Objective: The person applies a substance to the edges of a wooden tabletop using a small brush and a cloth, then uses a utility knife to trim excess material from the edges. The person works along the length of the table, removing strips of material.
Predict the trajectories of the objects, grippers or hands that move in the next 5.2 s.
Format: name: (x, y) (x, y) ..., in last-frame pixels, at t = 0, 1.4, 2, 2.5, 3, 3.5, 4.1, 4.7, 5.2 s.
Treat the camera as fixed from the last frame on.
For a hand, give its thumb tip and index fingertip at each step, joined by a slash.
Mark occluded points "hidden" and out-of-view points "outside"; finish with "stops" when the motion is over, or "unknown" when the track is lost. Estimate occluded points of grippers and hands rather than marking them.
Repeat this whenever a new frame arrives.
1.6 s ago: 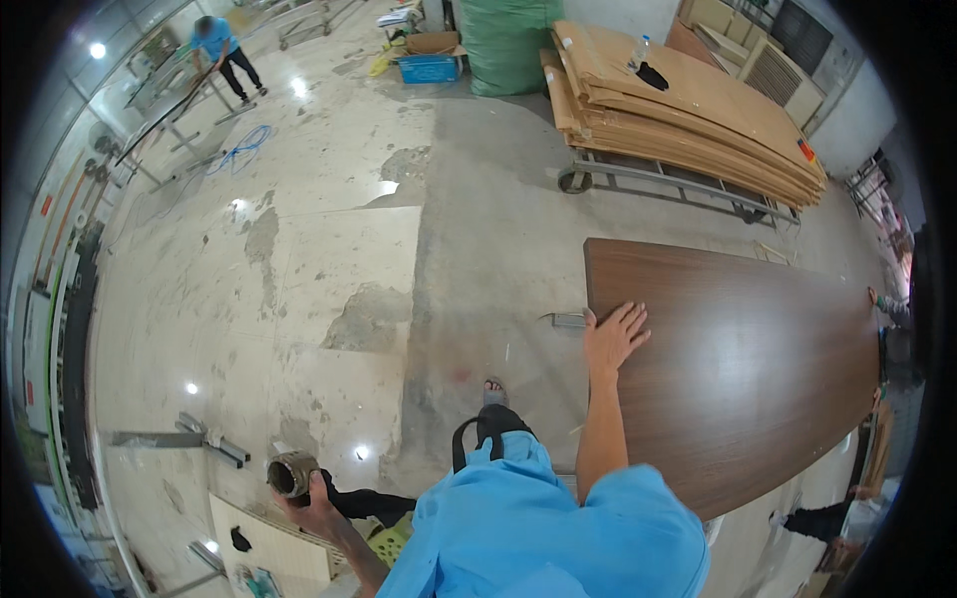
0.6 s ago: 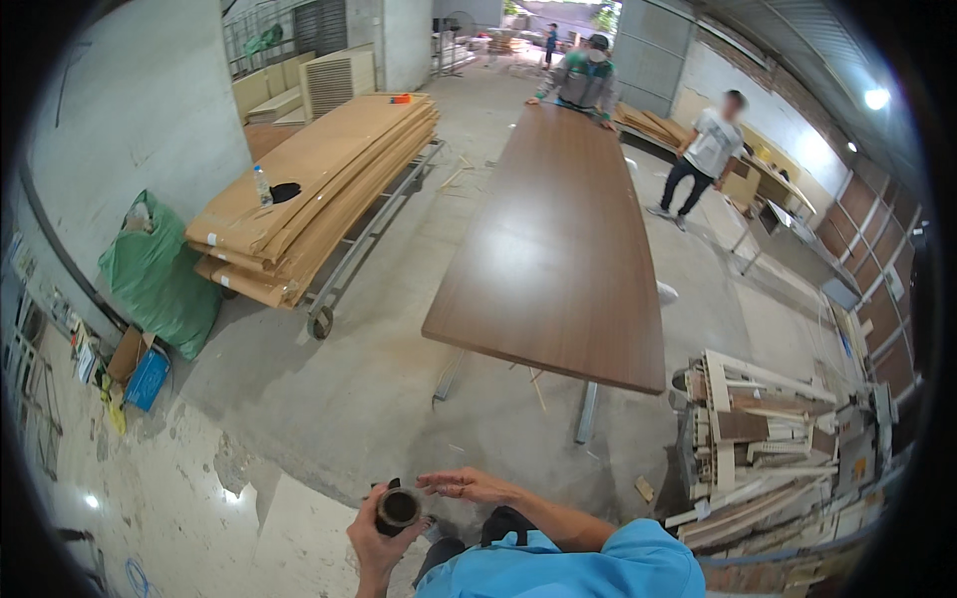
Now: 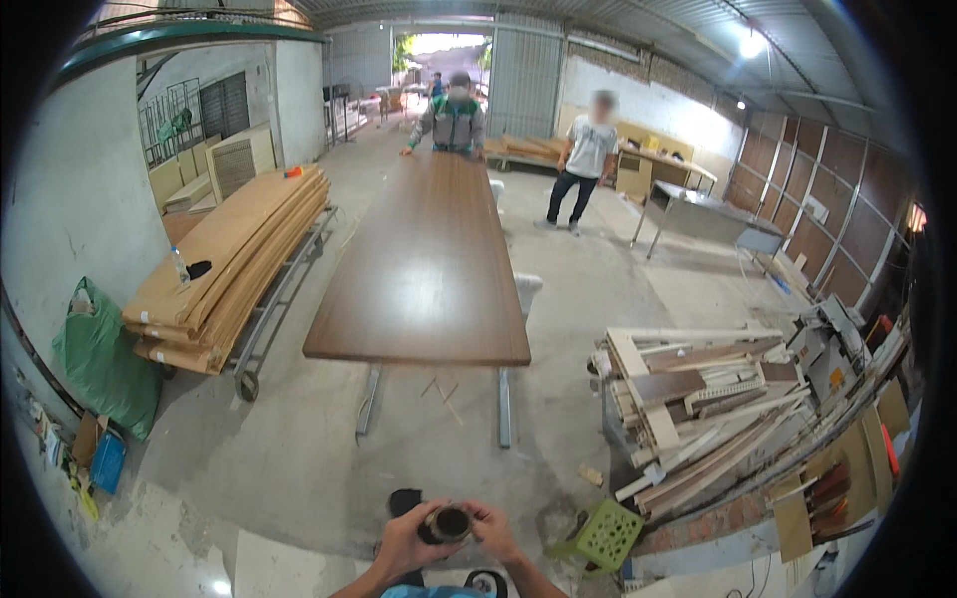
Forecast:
small round metal can: (446, 525) (447, 496) (455, 487) (487, 505) (511, 512) (550, 532) (625, 541) (677, 538) (793, 543)
long black cloth: (404, 502) (378, 495) (375, 487) (406, 503) (431, 531) (469, 526) (483, 568) (438, 559) (430, 556)
small thin brush: hidden (539, 487) (465, 494) (500, 512) (526, 524) (557, 541) (632, 545) hidden hidden
left hand: (462, 542)/(446, 503) (457, 515)/(445, 476) (455, 505)/(449, 466) (486, 523)/(482, 482) (511, 533)/(508, 490) (539, 553)/(548, 507) (516, 549)/(505, 541) (461, 547)/(446, 546) (422, 554)/(407, 552)
right hand: (460, 515)/(450, 509) (547, 499)/(532, 502) (477, 494)/(487, 503) (500, 514)/(510, 522) (522, 534)/(540, 527) (533, 549)/(563, 515) (611, 547)/(632, 528) (657, 542)/(688, 525) (780, 547)/(805, 534)

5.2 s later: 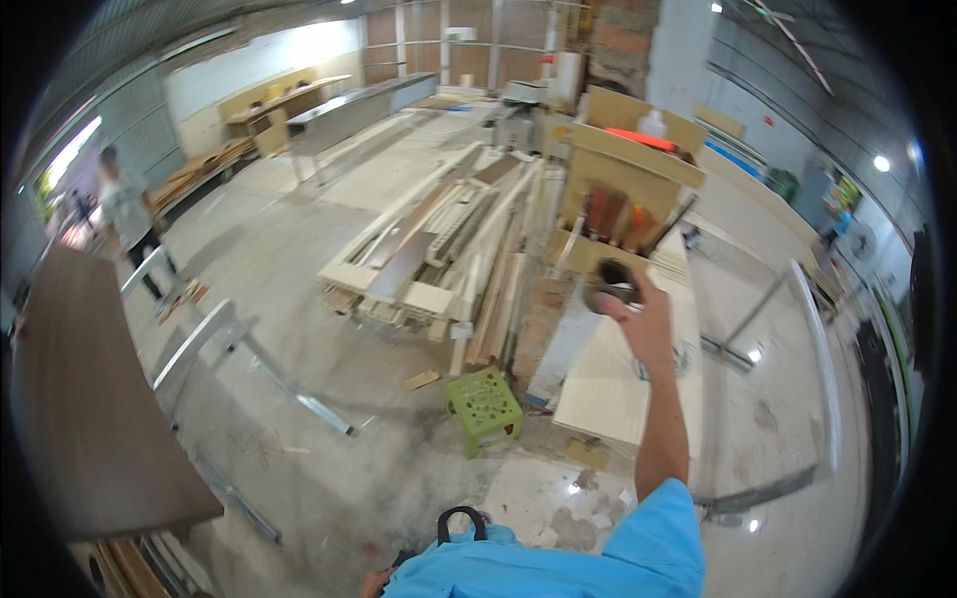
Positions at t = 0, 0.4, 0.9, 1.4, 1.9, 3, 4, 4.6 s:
small round metal can: (612, 286) (606, 316) (513, 311) (441, 295) (433, 290) (459, 315) (456, 338) (560, 294)
long black cloth: (404, 559) (407, 562) (403, 553) (266, 492) (318, 493) (376, 514) (397, 467) (407, 464)
left hand: (397, 566)/(392, 575) (412, 572)/(406, 580) (383, 552)/(378, 560) (228, 487)/(247, 478) (294, 488)/(314, 484) (377, 519)/(371, 527) (390, 457)/(391, 452) (405, 453)/(397, 453)
right hand: (600, 301)/(617, 269) (601, 318)/(606, 298) (507, 319)/(506, 294) (435, 298)/(448, 277) (429, 290)/(443, 274) (461, 319)/(466, 303) (456, 350)/(461, 329) (543, 313)/(566, 293)

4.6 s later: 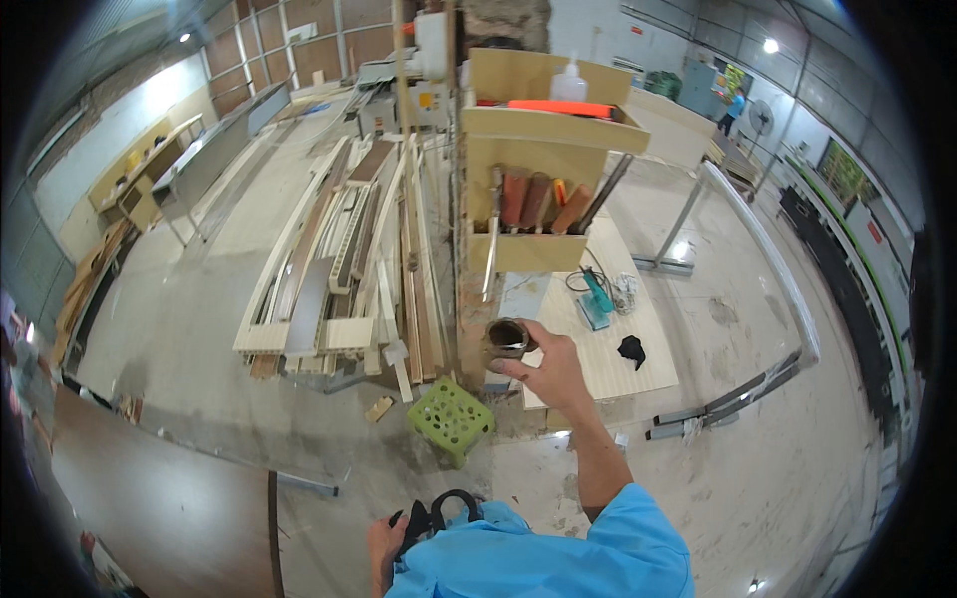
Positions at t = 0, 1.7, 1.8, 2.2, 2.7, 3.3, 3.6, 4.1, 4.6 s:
small round metal can: (508, 339) (595, 360) stops
long black cloth: (411, 525) (551, 341) (554, 339) (544, 350) stops
orange utility knife: (556, 108) (556, 108) (556, 108) (556, 108) (556, 108) (525, 97) (624, 118) (680, 587) outside
left hand: (405, 519)/(397, 519) (548, 338)/(544, 342) (550, 335)/(545, 339) (554, 387)/(537, 378) (527, 458)/(513, 461) (584, 562)/(586, 561) (600, 523)/(593, 524) outside outside
right hand: (493, 363)/(510, 324) (583, 373)/(596, 363) (582, 372)/(595, 362) (588, 386)/(600, 373) (635, 223)/(629, 218) (553, 102)/(535, 88) (656, 159)/(639, 142) (698, 540)/(695, 550) (715, 583)/(715, 578)

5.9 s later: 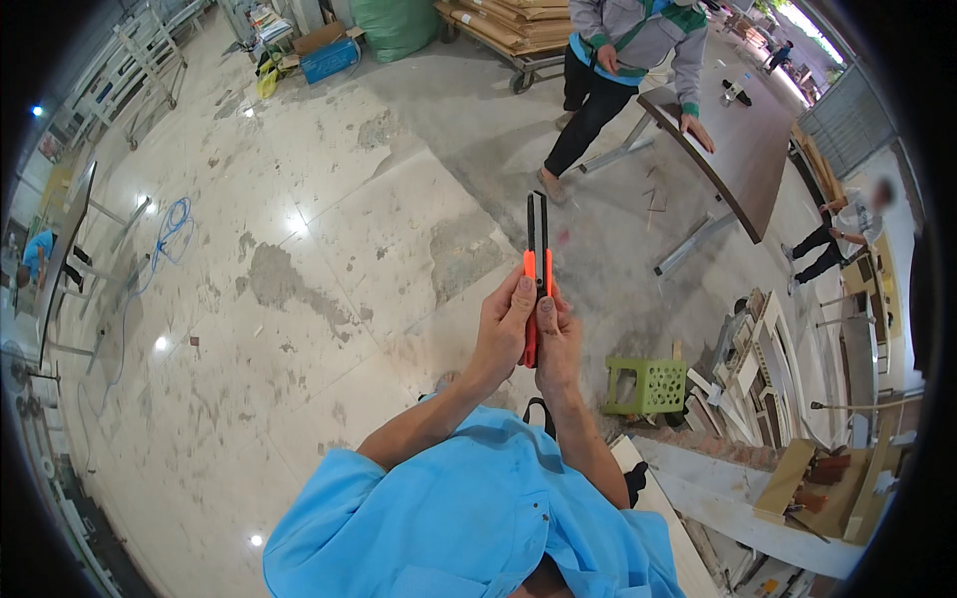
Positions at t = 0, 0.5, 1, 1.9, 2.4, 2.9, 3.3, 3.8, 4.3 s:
orange utility knife: (537, 280) (537, 271) (536, 279) (617, 407) (709, 400) (755, 297) (757, 264) (771, 242) (768, 228)
left hand: (524, 273)/(552, 276) (522, 279)/(544, 274) (524, 277)/(548, 275) (572, 368)/(571, 374) (637, 387)/(632, 395) (756, 294)/(751, 303) (758, 257)/(755, 279) (773, 238)/(771, 259) (779, 262)/(775, 255)
right hand: (547, 292)/(523, 320) (543, 276)/(522, 307) (545, 286)/(520, 290) (630, 408)/(631, 391) (733, 386)/(730, 377) (768, 287)/(774, 280) (768, 256)/(764, 254) (778, 237)/(774, 236) (774, 224)/(771, 220)

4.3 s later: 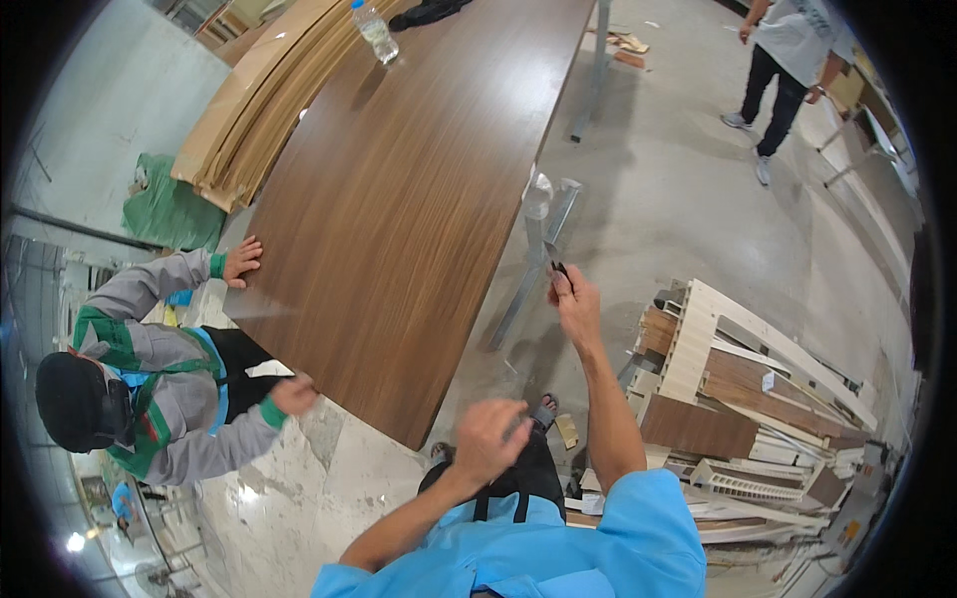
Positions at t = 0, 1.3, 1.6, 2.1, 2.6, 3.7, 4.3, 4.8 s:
orange utility knife: (559, 272) (573, 257) (500, 400) (519, 364) (533, 368) (478, 446) (423, 477) (522, 453)
left hand: (527, 426)/(518, 408) (492, 503)/(487, 494) (413, 436)/(419, 430) (401, 292)/(392, 274) stops
right hand: (554, 273)/(547, 264) (524, 231)/(509, 212) (452, 401)/(434, 389) (460, 377)/(448, 365) (478, 359)/(462, 339) (426, 466)/(409, 458) (418, 443)/(421, 447) (581, 411)/(573, 413)

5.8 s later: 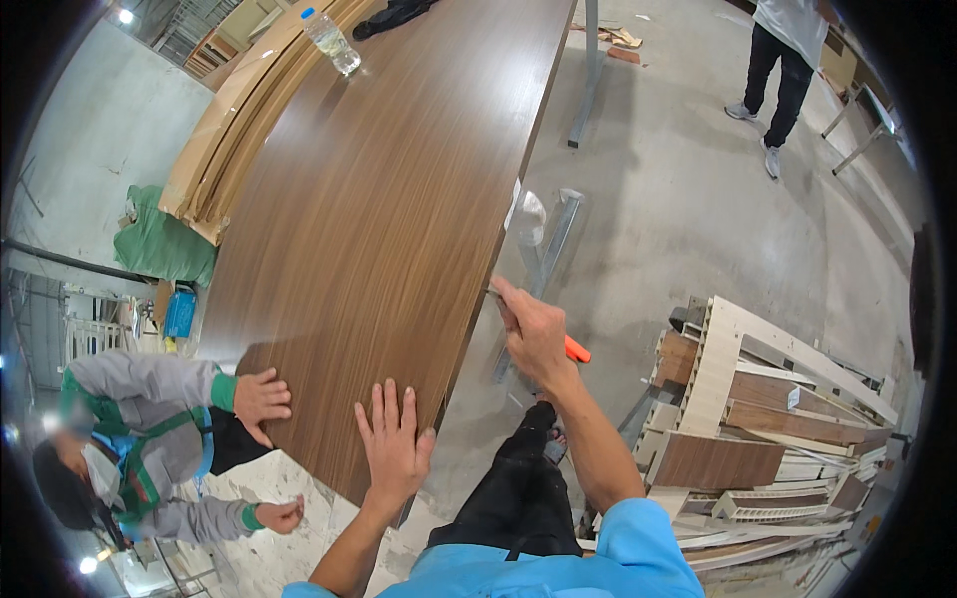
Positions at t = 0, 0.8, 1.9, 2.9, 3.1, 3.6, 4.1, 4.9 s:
orange utility knife: (570, 345) (605, 140) (583, 194) (608, 186) (593, 237) (607, 159) (561, 305) (577, 309)
left hand: (427, 428)/(405, 387) (440, 245)/(430, 205) (438, 243)/(428, 207) (442, 224)/(432, 194) (443, 227)/(433, 196) (448, 230)/(436, 203) (451, 230)/(437, 199) (448, 215)/(436, 189)
right hand: (507, 304)/(499, 283) (553, 123)/(539, 98) (526, 215)/(501, 192) (540, 161)/(522, 140) (519, 227)/(502, 209) (545, 136)/(529, 119) (492, 323)/(467, 305) (502, 309)/(480, 291)

